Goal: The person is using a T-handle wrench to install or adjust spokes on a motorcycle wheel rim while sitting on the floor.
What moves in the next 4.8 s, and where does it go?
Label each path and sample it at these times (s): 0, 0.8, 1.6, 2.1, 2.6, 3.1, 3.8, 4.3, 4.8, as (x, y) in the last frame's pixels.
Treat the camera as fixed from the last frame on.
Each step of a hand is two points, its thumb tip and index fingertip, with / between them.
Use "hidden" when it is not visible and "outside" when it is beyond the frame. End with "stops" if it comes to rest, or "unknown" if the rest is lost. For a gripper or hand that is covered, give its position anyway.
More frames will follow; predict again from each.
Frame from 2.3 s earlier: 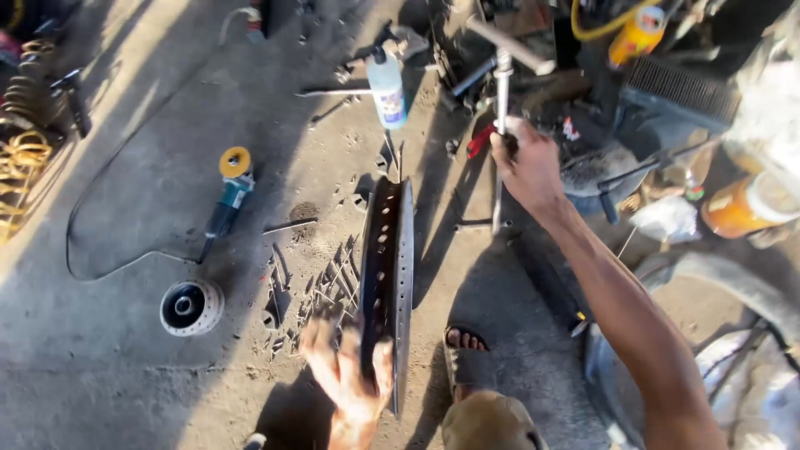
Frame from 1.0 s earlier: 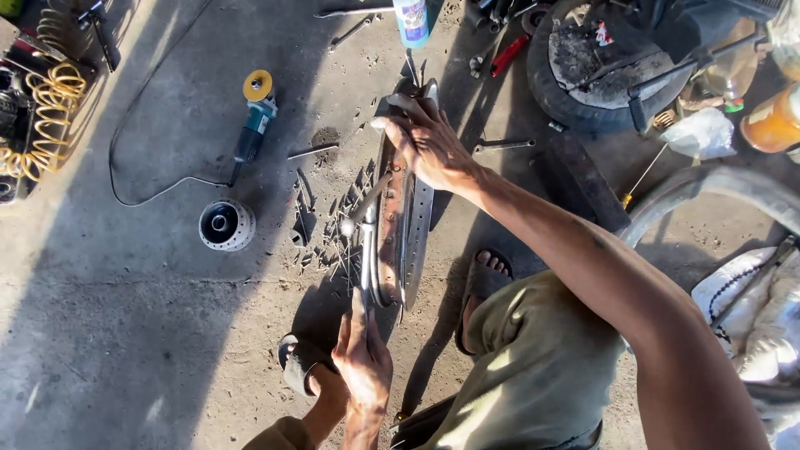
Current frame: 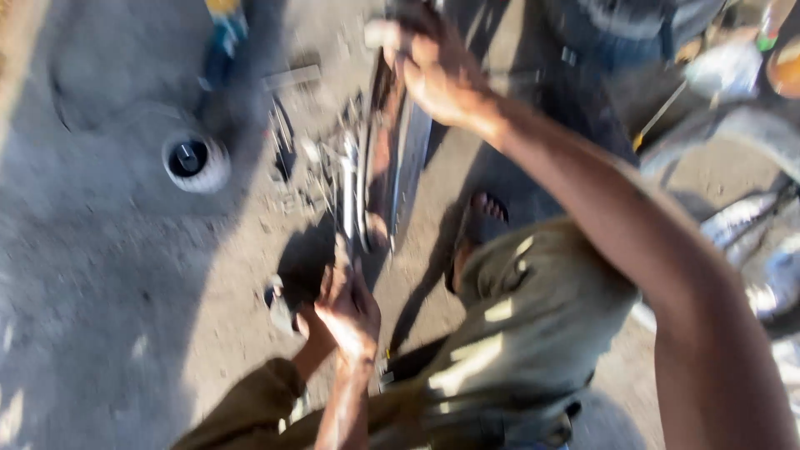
steel T-handle wrench: (349, 200) (363, 210) (372, 210) (366, 203) (329, 232) (369, 198) (363, 198) (362, 190) (354, 207)
rusty motorcycle wheel rim: (391, 144) (393, 129) (390, 127) (393, 127) (386, 118) (395, 121) (392, 130) stops
left hand: (355, 262)/(337, 241) (369, 269)/(351, 250) (375, 271)/(359, 247) (371, 268)/(357, 246) (352, 285)/(326, 268) (380, 253)/(364, 230) (371, 266)/(351, 248) (370, 255)/(350, 235) (369, 268)/(346, 252)
right hand: (389, 47)/(369, 35) (395, 39)/(372, 25) (391, 45)/(373, 26) (395, 46)/(374, 25) (410, 17)/outside (422, 26)/outside (413, 35)/outside (417, 31)/outside (416, 33)/outside

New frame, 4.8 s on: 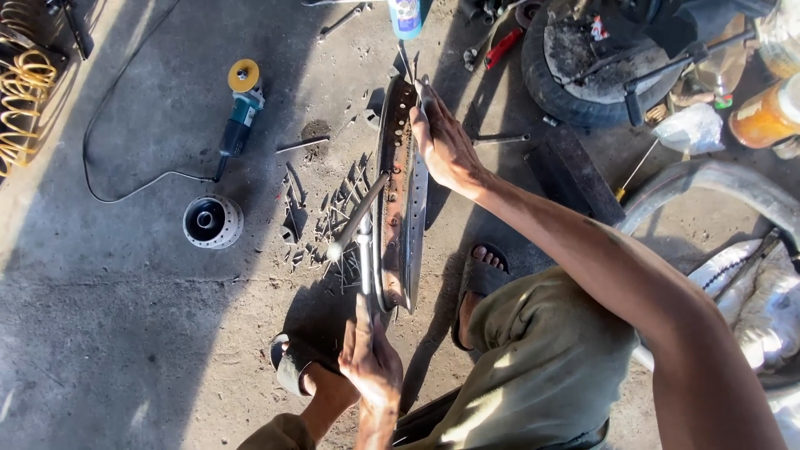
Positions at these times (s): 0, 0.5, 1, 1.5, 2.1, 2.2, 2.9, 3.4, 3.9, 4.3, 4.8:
steel T-handle wrench: (365, 262) (364, 274) (362, 263) (340, 302) (285, 296) (270, 298) (243, 313) (319, 289) (376, 270) (398, 227) (385, 228)
rusty motorcycle wheel rim: (400, 194) (400, 192) (402, 195) (396, 195) (388, 212) (393, 208) (409, 192) (423, 154) stops
left hand: (379, 320)/(359, 305) (380, 324)/(361, 311) (378, 306)/(361, 287) (364, 347)/(334, 334) (307, 301)/(315, 314) (293, 304)/(305, 319) (276, 332)/(290, 335) (346, 329)/(339, 304) (390, 310)/(386, 289) (404, 280)/(394, 263) (397, 283)/(388, 267)
right hand: (417, 115)/(418, 84) (413, 110)/(417, 73) (421, 115)/(421, 86) (427, 106)/(419, 114) (384, 300)/(406, 269) (394, 298)/(400, 278) (414, 78)/(409, 90) (443, 78)/(432, 74) (447, 90)/(447, 77) (433, 94)/(428, 82) (432, 93)/(435, 75)

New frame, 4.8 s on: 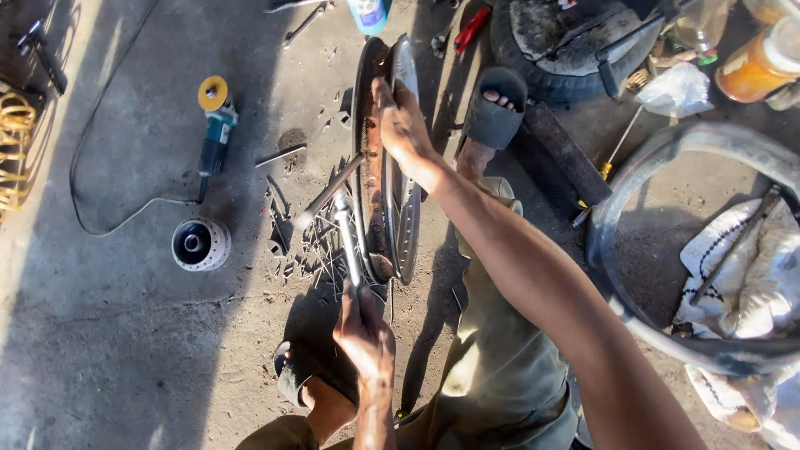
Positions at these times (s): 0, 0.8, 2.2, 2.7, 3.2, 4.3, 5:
steel T-handle wrench: (348, 240) (344, 244) (334, 209) (339, 186) (339, 175) (329, 208) (343, 209)
left hand: (366, 294)/(356, 279) (364, 290)/(354, 272) (357, 256)/(354, 241) (360, 242)/(360, 236) (359, 233)/(350, 220) (355, 260)/(357, 253) (359, 258)/(352, 243)
right hand: (380, 93)/(384, 74) (381, 97)/(371, 96) (376, 80)/(382, 84) (382, 77)/(375, 78) (390, 80)/(376, 86) (384, 82)/(338, 94) (389, 85)/(380, 84)

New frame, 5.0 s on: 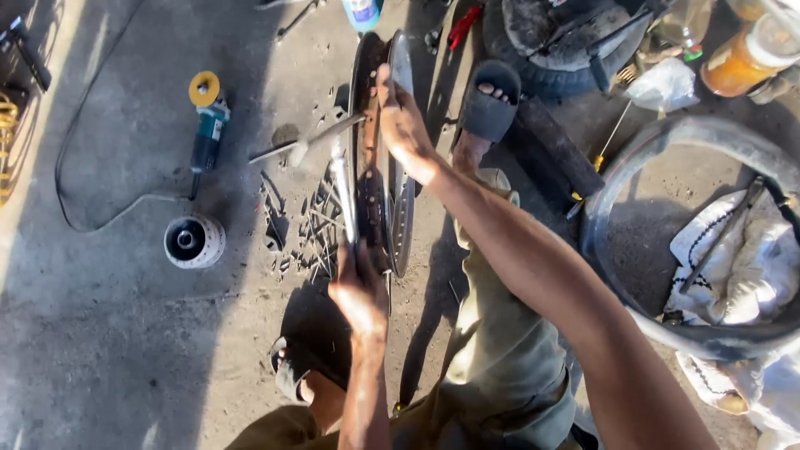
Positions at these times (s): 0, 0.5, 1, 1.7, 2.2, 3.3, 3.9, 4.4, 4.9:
steel T-handle wrench: (345, 200) (343, 190) (334, 228) (346, 259) (309, 266) (353, 281) (372, 237) (354, 258) (354, 245)
rusty motorcycle wheel rim: (382, 154) (380, 150) (381, 152) (378, 159) (372, 168) (406, 171) (394, 167) stops
left hand: (361, 248)/(354, 234) (361, 246)/(352, 231) (362, 287)/(350, 263) (371, 289)/(348, 274) (333, 307)/(332, 295) (365, 326)/(363, 307) (384, 299)/(374, 280) (376, 297)/(371, 283) (379, 285)/(380, 275)
right hand: (389, 77)/(382, 75) (391, 101)/(371, 82) (392, 96)/(380, 74) (387, 81)/(377, 76) (382, 79)/(382, 67) (409, 100)/(403, 98) (410, 118)/(392, 108) (400, 118)/(390, 116) (395, 115)/(391, 122)

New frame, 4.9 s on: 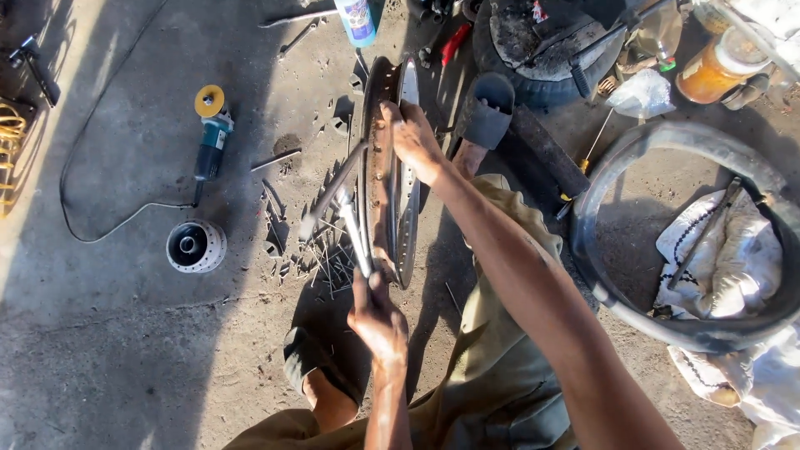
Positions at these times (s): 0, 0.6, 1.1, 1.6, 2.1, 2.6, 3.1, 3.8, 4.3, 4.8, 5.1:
steel T-handle wrench: (355, 238) (362, 216) (358, 222) (356, 231) (271, 322) (305, 311) (297, 301) (366, 230) (368, 237) (363, 221) (374, 207)
rusty motorcycle wheel rim: (390, 171) (391, 176) (386, 175) (385, 177) (379, 164) (378, 165) (392, 159) (393, 168) (407, 163) stops
left hand: (379, 274)/(379, 266) (377, 267)/(376, 257) (374, 266)/(374, 256) (373, 278)/(376, 270) (307, 338)/(316, 332) (325, 317)/(330, 315) (325, 311)/(331, 309) (374, 283)/(370, 266) (386, 265)/(383, 256) (387, 261)/(390, 253) (385, 256)/(384, 246)
right hand: (393, 123)/(389, 131) (390, 120)/(383, 133) (380, 99)/(370, 118) (387, 107)/(376, 129) (394, 88)/(400, 91) (404, 243)/(401, 228) (401, 102)/(400, 101) (403, 168)/(397, 155) (409, 137)/(396, 149) (405, 125)/(392, 143) (409, 132)/(394, 141)

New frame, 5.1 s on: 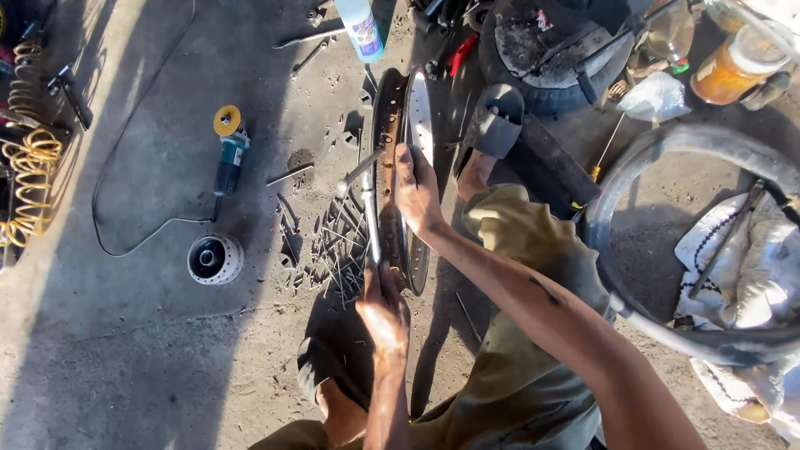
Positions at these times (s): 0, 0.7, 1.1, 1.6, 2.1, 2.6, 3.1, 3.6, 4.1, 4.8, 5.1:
steel T-handle wrench: (371, 225) (364, 238) (308, 309) (313, 318) (317, 315) (316, 311) (315, 311) (319, 308) (337, 306) (383, 238) (378, 215)
rusty motorcycle wheel rim: (400, 181) (399, 178) (396, 167) (388, 167) (374, 184) (381, 174) (414, 171) (387, 176) (401, 167) (410, 147) (411, 148)
left hand: (384, 272)/(382, 262) (385, 270)/(396, 272) (341, 328)/(340, 317) (332, 329)/(338, 329) (337, 324)/(344, 328) (341, 333)/(357, 334) (343, 337)/(347, 320) (344, 332)/(359, 336) (362, 332)/(366, 317) (393, 284)/(393, 271) (391, 261)/(389, 249)
right hand: (404, 150)/(391, 159) (403, 154)/(388, 162) (419, 142)/(411, 133) (406, 241)/(403, 228) (380, 140)/(390, 140) (385, 181)/(400, 173) (441, 123)/(426, 91) (391, 197)/(413, 215) (394, 105)/(413, 98) (427, 142)/(426, 131) (414, 159)/(414, 128)

